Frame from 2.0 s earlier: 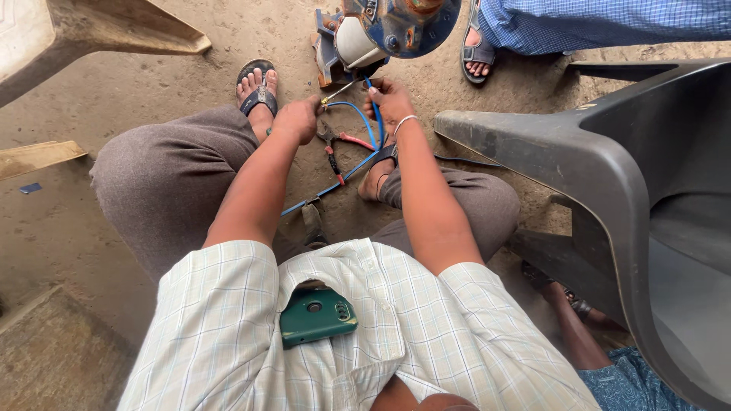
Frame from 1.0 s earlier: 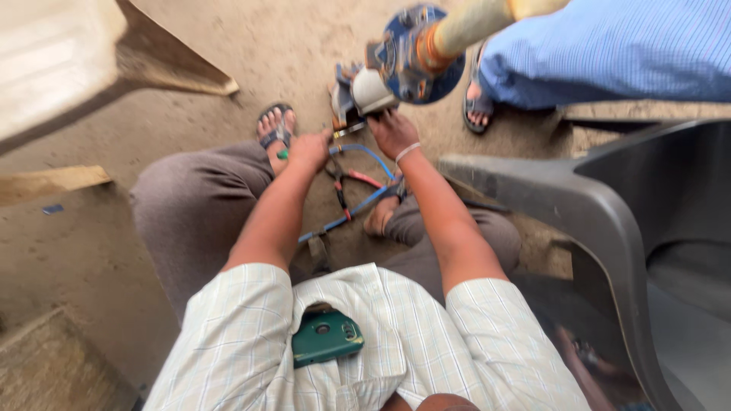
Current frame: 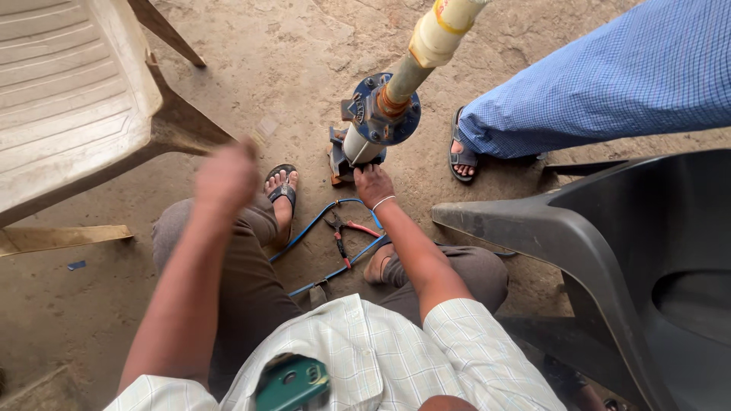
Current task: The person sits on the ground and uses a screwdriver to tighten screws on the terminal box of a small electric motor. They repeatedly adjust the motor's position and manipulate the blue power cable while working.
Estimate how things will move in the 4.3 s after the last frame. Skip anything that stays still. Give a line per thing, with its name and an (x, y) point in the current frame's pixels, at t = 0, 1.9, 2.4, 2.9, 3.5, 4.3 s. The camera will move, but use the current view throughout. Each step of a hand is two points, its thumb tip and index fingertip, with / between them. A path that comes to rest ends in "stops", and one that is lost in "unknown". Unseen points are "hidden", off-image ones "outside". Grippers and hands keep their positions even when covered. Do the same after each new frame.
green-handled screwdriver: (244, 151) hidden (284, 112) (310, 164) (335, 212) (358, 209)
blue power cable: (375, 241) (382, 236) (381, 244) (380, 237) (355, 252) (400, 250)
blue and silver electric pump motor with pipe: (370, 128) hidden (375, 139) (354, 176) stops
right hand: (356, 172)/(357, 170) (380, 220)/(386, 202) (358, 235)/(366, 220) (361, 214)/(362, 224) (331, 243)/(330, 243) (388, 241)/(378, 240)

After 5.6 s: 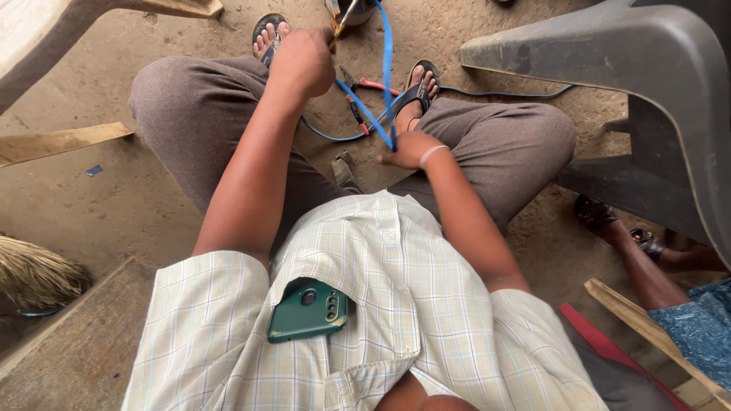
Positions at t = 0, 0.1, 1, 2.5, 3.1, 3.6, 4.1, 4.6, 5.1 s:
green-handled screwdriver: (335, 39) (338, 44) (419, 49) (381, 27) (414, 14) (377, 32) (372, 29) (409, 10) (420, 13)
blue power cable: (392, 145) (388, 146) (344, 123) (346, 121) (332, 139) (345, 123) (333, 139) (334, 138) (340, 134)
blue and silver electric pump motor with pipe: (352, 8) (352, 8) (352, 8) outside outside outside outside outside outside
left hand: (326, 54)/(328, 44) (338, 56)/(335, 46) (350, 27)/(345, 34) (352, 39)/(348, 47) (346, 36)/(344, 38) (351, 14)/(323, 6) (349, 17)/outside (345, 16)/outside (342, 16)/outside
right hand: (379, 159)/(405, 152) (388, 149)/(412, 147) (423, 76)/(430, 55) (385, 48)/(390, 40) (421, 26)/(423, 15) (379, 62)/(384, 36) (364, 55)/(377, 37) (412, 17)/(413, 6) (430, 24)/(424, 11)

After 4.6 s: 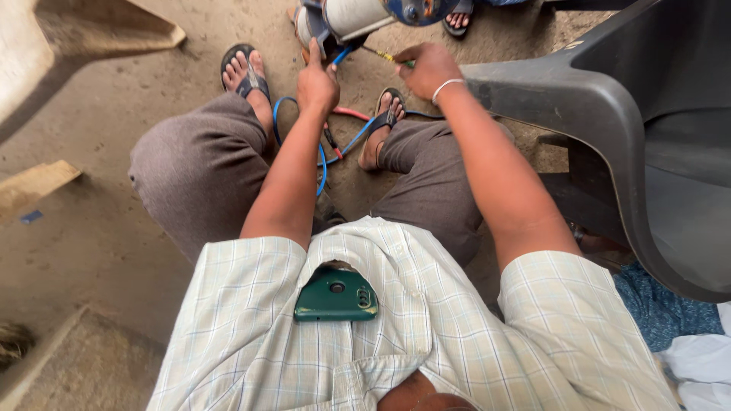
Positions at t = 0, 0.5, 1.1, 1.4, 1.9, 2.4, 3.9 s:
green-handled screwdriver: (395, 60) (402, 60) (382, 83) (368, 77) (386, 66) (403, 52) (379, 76)
right hand: (398, 67)/(398, 57) (412, 71)/(405, 58) (387, 103)/(386, 85) (372, 100)/(375, 84) (387, 79)/(387, 67) (414, 62)/(408, 49) (391, 100)/(384, 81)

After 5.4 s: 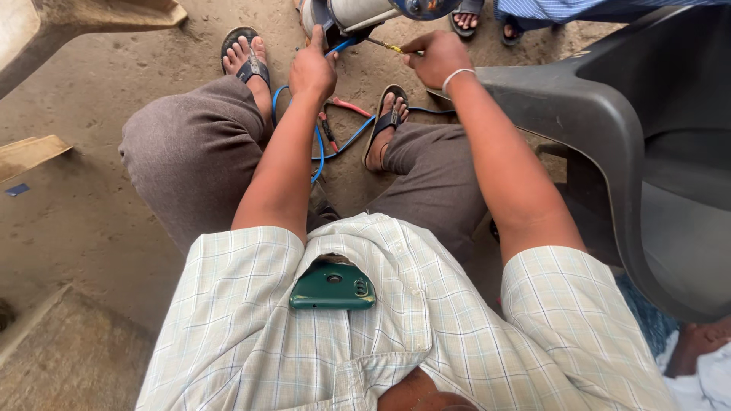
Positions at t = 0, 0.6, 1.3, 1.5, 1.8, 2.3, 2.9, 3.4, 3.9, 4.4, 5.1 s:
green-handled screwdriver: (401, 50) (407, 55) (389, 68) (372, 67) (385, 61) (409, 49) (449, 65) (349, 83) (321, 83) (352, 54) hidden
blue power cable: (321, 160) (335, 158) (328, 161) (323, 163) (322, 164) (330, 161) (363, 164) (377, 178) (381, 157) (385, 158) (393, 160)
left hand: (334, 51)/(318, 20) (333, 48)/(316, 17) (333, 51)/(316, 18) (335, 51)/(317, 18) (336, 49)/(317, 17) (336, 55)/(315, 26) (398, 59)/(383, 47) (356, 88)/(364, 97) (319, 98)/(318, 70) (341, 71)/(331, 77) (381, 57)/(382, 35)
right hand: (405, 58)/(405, 47) (414, 65)/(409, 53) (399, 85)/(395, 69) (371, 86)/(378, 78) (375, 56)/(378, 59) (418, 54)/(412, 46) (459, 90)/(455, 68) (359, 131)/(357, 96) (391, 51)/(388, 46) (397, 56)/(393, 54) (405, 47)/(407, 45)

